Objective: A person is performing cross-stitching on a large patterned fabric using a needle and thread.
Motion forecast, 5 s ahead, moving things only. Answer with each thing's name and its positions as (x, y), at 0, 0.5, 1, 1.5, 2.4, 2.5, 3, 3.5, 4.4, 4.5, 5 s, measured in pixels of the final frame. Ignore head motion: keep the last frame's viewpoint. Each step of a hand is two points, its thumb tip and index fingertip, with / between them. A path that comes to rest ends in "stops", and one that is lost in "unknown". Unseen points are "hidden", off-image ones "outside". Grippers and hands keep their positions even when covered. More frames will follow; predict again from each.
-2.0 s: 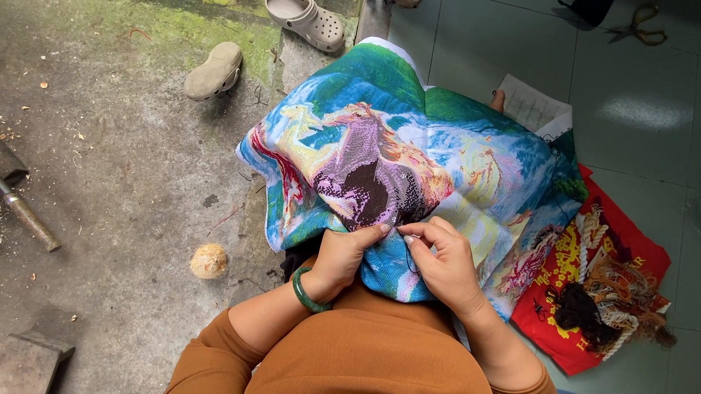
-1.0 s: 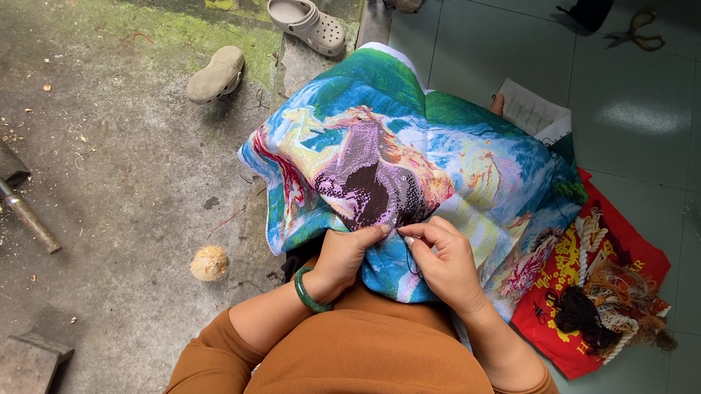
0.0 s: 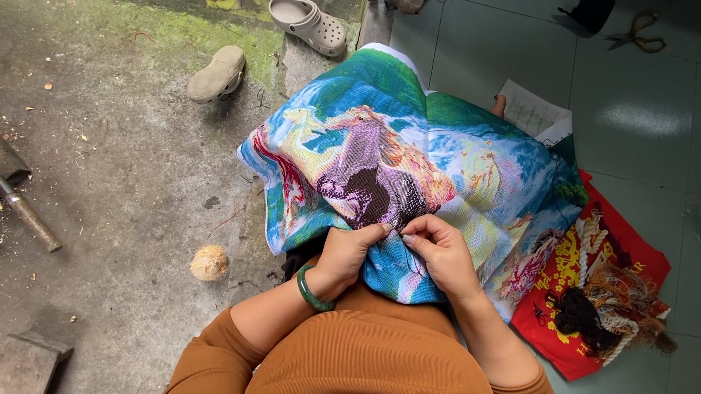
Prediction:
needle with dark thread: (399, 233) (399, 233) (390, 229) (477, 231) (399, 234) (399, 234) (399, 236) (400, 235) (475, 256) (454, 272) (404, 238)
left hand: (392, 228)/(384, 211) (393, 228)/(383, 212) (391, 237)/(381, 210) (398, 243)/(388, 219) (399, 235)/(386, 215) (398, 235)/(386, 217) (396, 231)/(383, 211) (396, 230)/(382, 210) (389, 242)/(389, 231) (390, 239)/(386, 219) (392, 234)/(386, 216)
right hand: (402, 234)/(401, 228) (402, 236)/(402, 232) (396, 224)/(384, 217) (488, 227)/(481, 234) (411, 242)/(402, 235) (410, 241)/(402, 234) (408, 240)/(403, 234) (402, 234)/(402, 233) (480, 261)/(479, 259) (462, 271)/(457, 269) (417, 244)/(406, 238)

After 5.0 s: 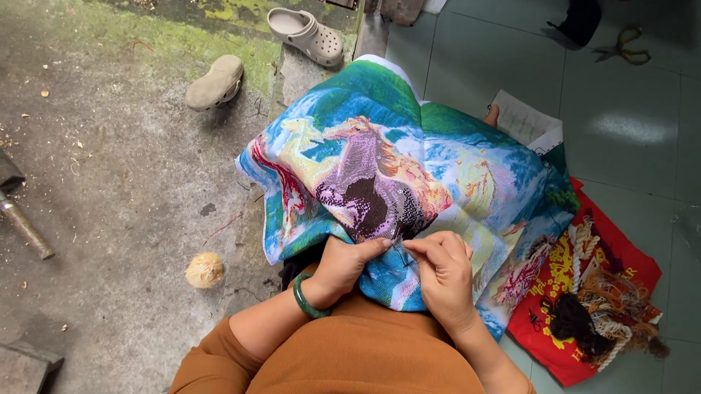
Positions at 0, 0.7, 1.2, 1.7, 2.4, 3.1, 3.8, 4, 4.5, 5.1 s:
needle with dark thread: (402, 244) (397, 241) (395, 242) (399, 247) (409, 246) (396, 241) (396, 244) (394, 244) (385, 246) (412, 270)
right hand: (414, 249)/(404, 244) (408, 249)/(399, 241) (398, 243)/(399, 239) (416, 245)/(408, 254) (421, 250)/(416, 249) (404, 251)/(398, 242) (400, 245)/(399, 240) (396, 244)/(398, 240) (388, 237)/(386, 244) (415, 268)/(414, 278)

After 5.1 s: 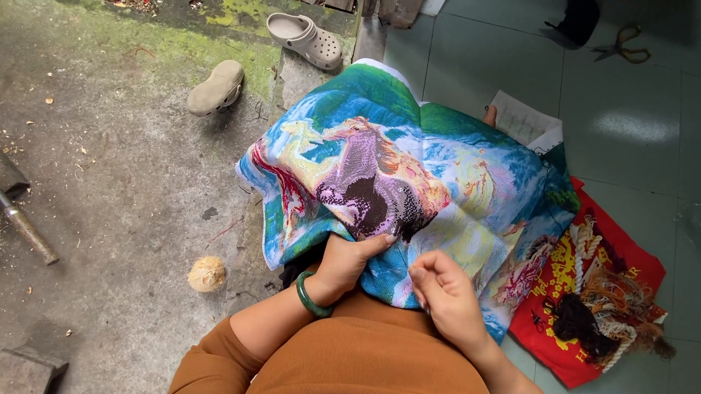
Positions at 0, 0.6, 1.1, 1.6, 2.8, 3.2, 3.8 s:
needle with dark thread: (412, 269) (397, 240) (396, 240) (397, 242) (406, 252) (400, 241) (398, 241)
right hand: (414, 267)/(414, 277) (411, 250)/(399, 241) (410, 250)/(398, 241) (402, 243)/(400, 239) (410, 257)/(404, 264) (410, 249)/(403, 240) (410, 248)/(401, 241)

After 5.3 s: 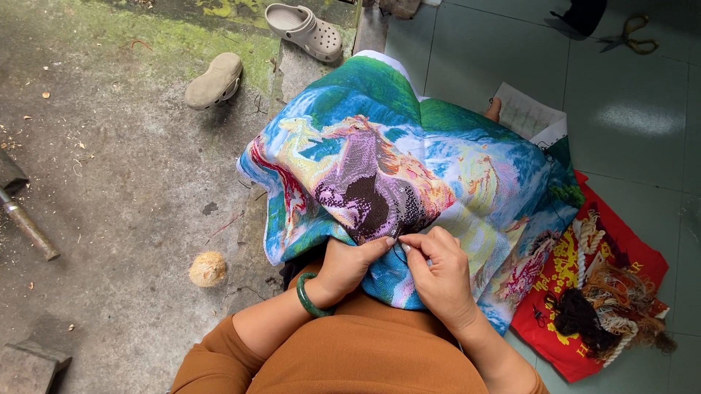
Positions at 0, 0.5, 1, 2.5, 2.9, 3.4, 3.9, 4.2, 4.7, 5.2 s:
needle with dark thread: (399, 240) (399, 240) (399, 239) (397, 239) (395, 240) (400, 239) (409, 251) (406, 243) (400, 236) (399, 236)
right hand: (408, 245)/(399, 238) (409, 245)/(400, 239) (404, 238)/(401, 237) (402, 239)/(400, 237) (401, 238)/(406, 231) (409, 233)/(405, 246) (416, 255)/(408, 263) (419, 245)/(411, 243) (410, 246)/(401, 234) (410, 245)/(401, 236)

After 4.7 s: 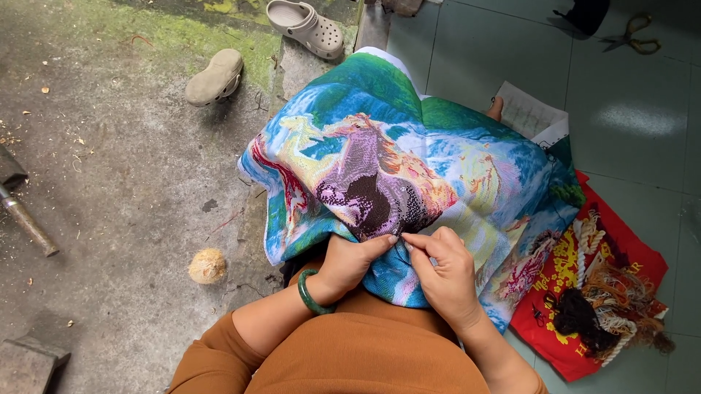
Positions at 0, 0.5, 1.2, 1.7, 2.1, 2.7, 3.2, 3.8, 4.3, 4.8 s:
right hand: (411, 246)/(402, 233) (411, 244)/(402, 235) (401, 237)/(401, 234) (442, 229)/(428, 236) (422, 243)/(417, 254) (412, 245)/(403, 233) (414, 243)/(403, 232) (403, 238)/(403, 236) stops

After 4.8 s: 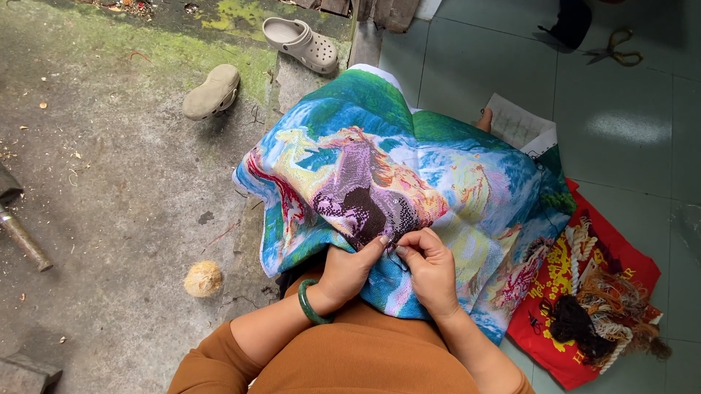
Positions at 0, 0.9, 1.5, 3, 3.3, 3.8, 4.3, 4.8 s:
needle with dark thread: (394, 246) (441, 244) (432, 251) (400, 253) (405, 249) (397, 245) stops
left hand: (386, 238)/(376, 219) (389, 256)/(381, 236) (390, 243)/(381, 223) (391, 244)/(381, 224) (392, 246)/(384, 222) (396, 245)/(382, 224) (397, 246)/(382, 227) (386, 236)/(373, 218)
right hand: (396, 246)/(398, 248) (468, 236)/(458, 237) (460, 244)/(458, 241) (405, 260)/(400, 260) (417, 253)/(410, 250) (408, 253)/(399, 241) (406, 252)/(398, 242) (400, 247)/(398, 243)

